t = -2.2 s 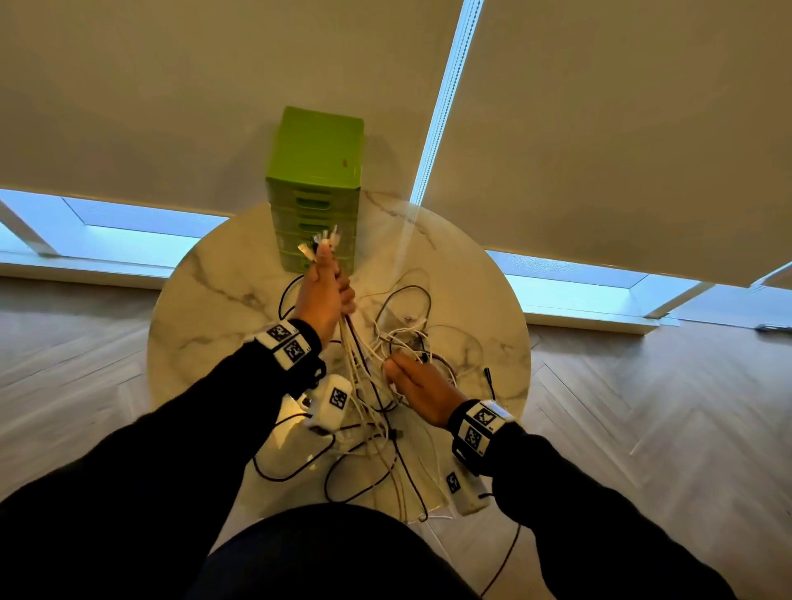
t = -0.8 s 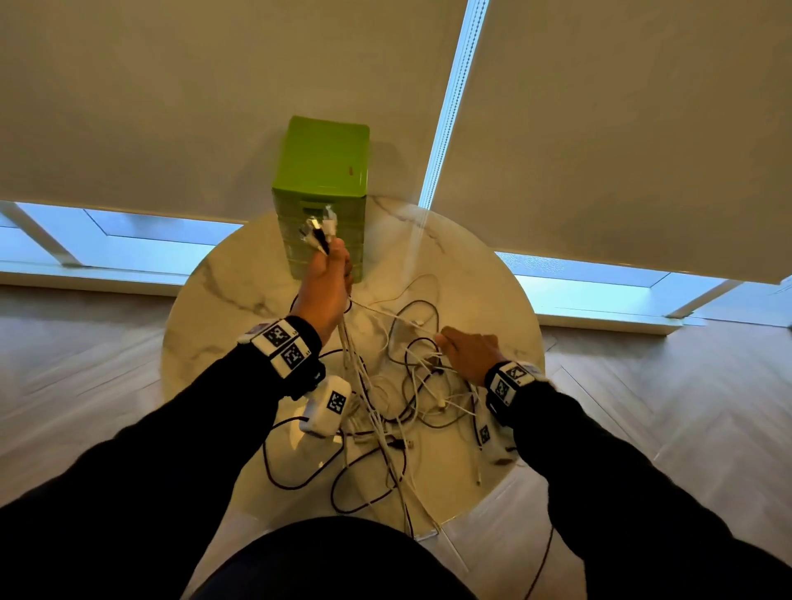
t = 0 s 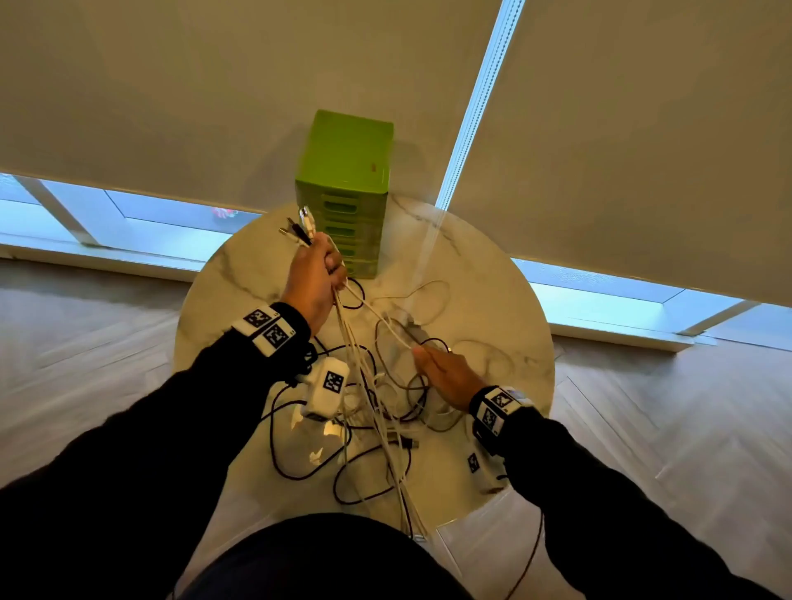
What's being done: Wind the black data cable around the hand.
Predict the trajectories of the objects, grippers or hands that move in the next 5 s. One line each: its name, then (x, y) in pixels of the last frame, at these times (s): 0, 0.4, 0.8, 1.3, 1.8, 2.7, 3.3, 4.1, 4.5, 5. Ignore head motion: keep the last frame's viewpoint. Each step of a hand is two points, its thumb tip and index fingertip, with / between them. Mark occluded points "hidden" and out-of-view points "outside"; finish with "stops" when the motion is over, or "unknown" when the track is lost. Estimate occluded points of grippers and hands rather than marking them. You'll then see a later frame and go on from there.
bundle of data cables: (346, 336) (319, 347) (342, 360) (411, 348) (489, 414) (482, 426) (487, 423) (514, 423) (518, 407) (514, 397)
white data cable: (394, 332) (411, 326) (397, 286) (484, 309) (572, 430) (594, 463) (540, 391) hidden hidden hidden
left hand: (323, 236)/(326, 254) (320, 231)/(334, 238) (385, 269)/(372, 261) (445, 260)/(448, 265) (550, 335)/(550, 344) (530, 345)/(532, 364) (521, 344)/(523, 366) (546, 361)/(548, 380) (540, 362)/(538, 383) (543, 360)/(546, 337)
right hand: (416, 349)/(421, 372) (429, 311)/(432, 330) (382, 278)/(381, 301) (505, 334)/(492, 326) (569, 444)/(583, 451) (593, 509)/(586, 511) (550, 399)/(550, 417) (480, 418)/(490, 451) (494, 394)/(494, 395) (497, 396)/(506, 421)

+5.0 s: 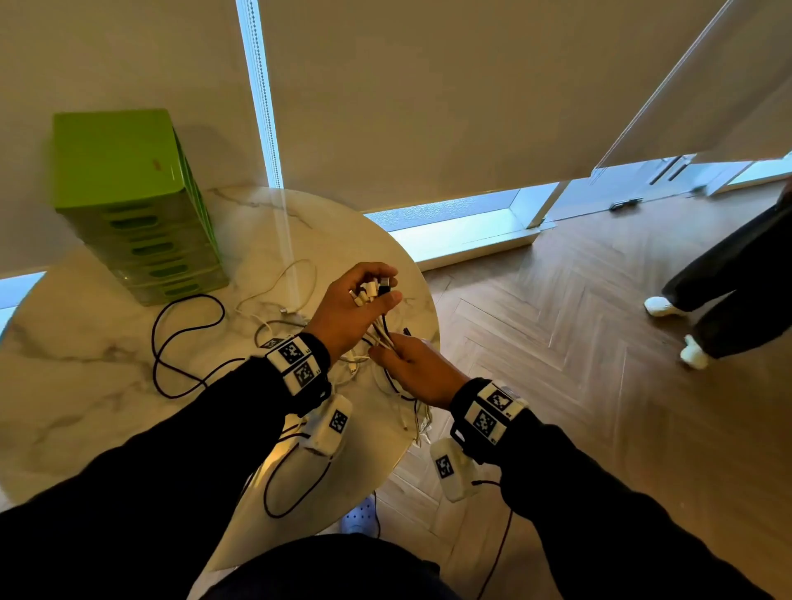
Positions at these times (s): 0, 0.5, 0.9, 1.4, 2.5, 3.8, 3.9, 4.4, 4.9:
bundle of data cables: (385, 340) (390, 326) (382, 347) (382, 334) (348, 361) (292, 378) stops
white data cable: hidden hidden hidden hidden (319, 312) (319, 312) (319, 312) (283, 313) (290, 269)
left hand: (395, 296)/(391, 275) (389, 290)/(406, 305) (382, 284)/(385, 321) (363, 267)/(342, 276) (349, 295)/(333, 284) (279, 316)/(261, 312) stops
right hand: (370, 346)/(388, 364) (376, 318)/(372, 335) (362, 371)/(377, 386) (438, 390)/(448, 402) (424, 390)/(413, 369) (353, 372)/(352, 370) (362, 355)/(368, 356) (305, 337)/(289, 336) (319, 279)/(305, 277)

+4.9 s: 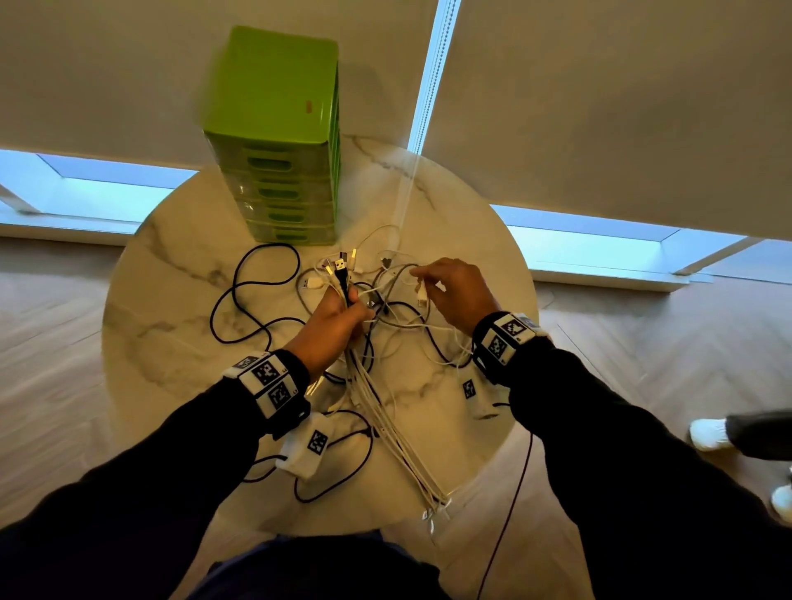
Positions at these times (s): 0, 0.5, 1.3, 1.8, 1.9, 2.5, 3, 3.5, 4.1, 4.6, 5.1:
bundle of data cables: (363, 384) (360, 401) (365, 394) (361, 404) (358, 400) (323, 363) (346, 366) (311, 348) (332, 362) (299, 361) (308, 377)
white data cable: (406, 275) (365, 339) (363, 330) (354, 346) (351, 357) (383, 335) (329, 315) (370, 328) (336, 319) (364, 322) (336, 275)
left hand: (369, 309)/(355, 307) (385, 317)/(378, 314) (380, 300)/(384, 300) (362, 290)/(371, 337) (354, 281)/(358, 327) (317, 239)/(316, 273) (332, 256)/(343, 288) (287, 222)/(290, 249) (333, 246)/(343, 262) (268, 223)/(266, 230) (305, 250)/(309, 267)
right hand: (428, 281)/(413, 273) (365, 346)/(366, 358) (370, 326)/(361, 319) (361, 339)/(359, 350) (360, 349)/(362, 365) (415, 329)/(422, 344) (347, 313)/(348, 336) (419, 333)/(429, 352) (363, 311)/(371, 340) (430, 330)/(433, 350) (354, 260)/(347, 274)

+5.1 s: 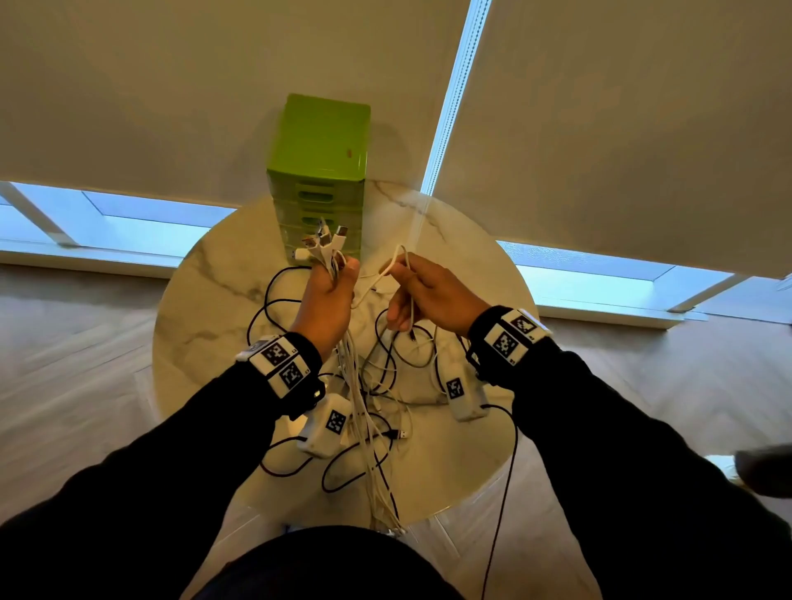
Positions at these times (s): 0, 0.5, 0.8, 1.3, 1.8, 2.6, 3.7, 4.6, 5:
bundle of data cables: (350, 365) (404, 374) (411, 379) (403, 388) (391, 386) (454, 365) (422, 358) (358, 394) (341, 393)
white data cable: (396, 260) (427, 340) (506, 372) hidden hidden hidden hidden hidden hidden
grey braided data cable: (421, 398) (421, 398) (421, 398) (421, 398) (421, 398) (421, 398) (421, 398) (421, 398) (384, 368)
left hand: (352, 259)/(356, 272) (426, 266)/(425, 274) (419, 276)/(432, 293) (411, 289)/(421, 307) (392, 289)/(405, 308) (442, 303)/(441, 319) (401, 263)/(392, 278) (336, 283)/(328, 302) (353, 296)/(342, 315)
right hand: (393, 265)/(385, 279) (430, 347)/(435, 359) (529, 390)/(529, 406) (414, 395)/(413, 360) (508, 396)/(512, 400) (448, 398)/(471, 406) (456, 435)/(473, 433) (410, 403)/(413, 400) (388, 376)/(387, 372)

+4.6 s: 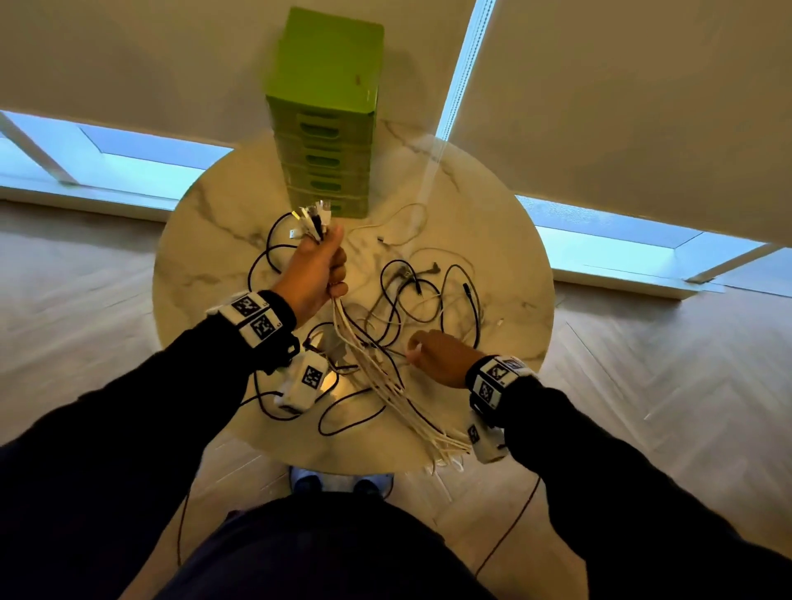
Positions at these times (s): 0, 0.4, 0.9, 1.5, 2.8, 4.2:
bundle of data cables: (359, 344) (342, 342) (359, 325) (349, 325) (338, 314) (348, 312)
grey braided data cable: (439, 291) (384, 313) (397, 264) (400, 224) (381, 311) (391, 221)
left hand: (340, 226)/(330, 246) (357, 242)/(344, 261) (371, 232)/(361, 247) (355, 241)/(343, 248) (321, 185)/(329, 214) (366, 202)/(367, 223)
right hand: (412, 357)/(416, 354) (391, 329)/(391, 325) (385, 318)/(399, 324) (405, 256)/(410, 264) (424, 344)/(430, 364) (410, 236)/(417, 256)

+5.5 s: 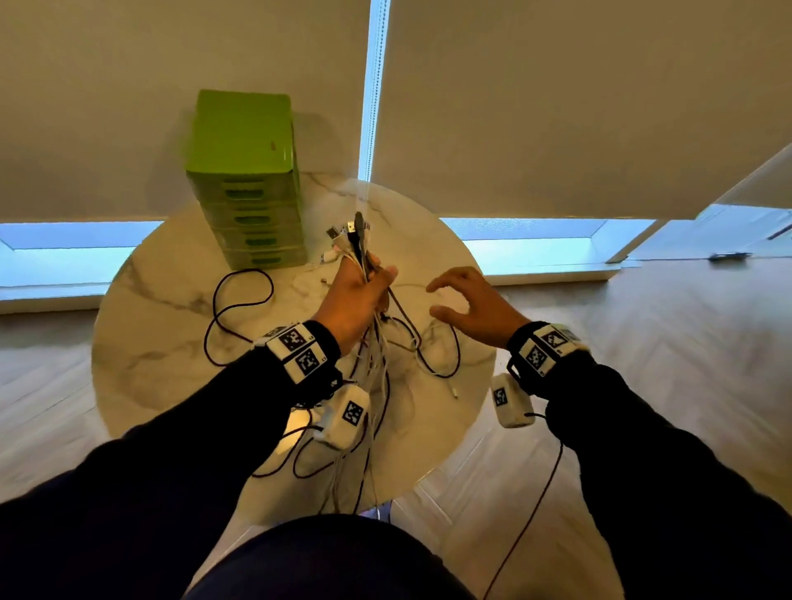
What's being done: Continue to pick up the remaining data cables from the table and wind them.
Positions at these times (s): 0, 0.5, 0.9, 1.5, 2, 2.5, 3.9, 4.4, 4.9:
bundle of data cables: (376, 346) (406, 334) (380, 340) (429, 351) (427, 357) (410, 352) (397, 340) (449, 356) (353, 335)
grey braided data cable: (402, 324) (441, 319) (423, 292) (487, 301) (506, 374) (432, 313) hidden hidden hidden
left hand: (389, 268)/(377, 269) (425, 258)/(413, 255) (386, 247)/(377, 254) (446, 259)/(433, 269) (437, 260)/(435, 280) (411, 262)/(418, 282) (403, 271)/(405, 294) (449, 390)/(453, 344) (388, 369)/(377, 385)
right hand: (432, 309)/(429, 290) (447, 340)/(444, 354) (436, 298)/(429, 299) (492, 328)/(497, 323) (537, 440)/(551, 406) (430, 328)/(431, 329) (380, 362)/(395, 357) (420, 329)/(414, 352) (314, 283)/(344, 302)

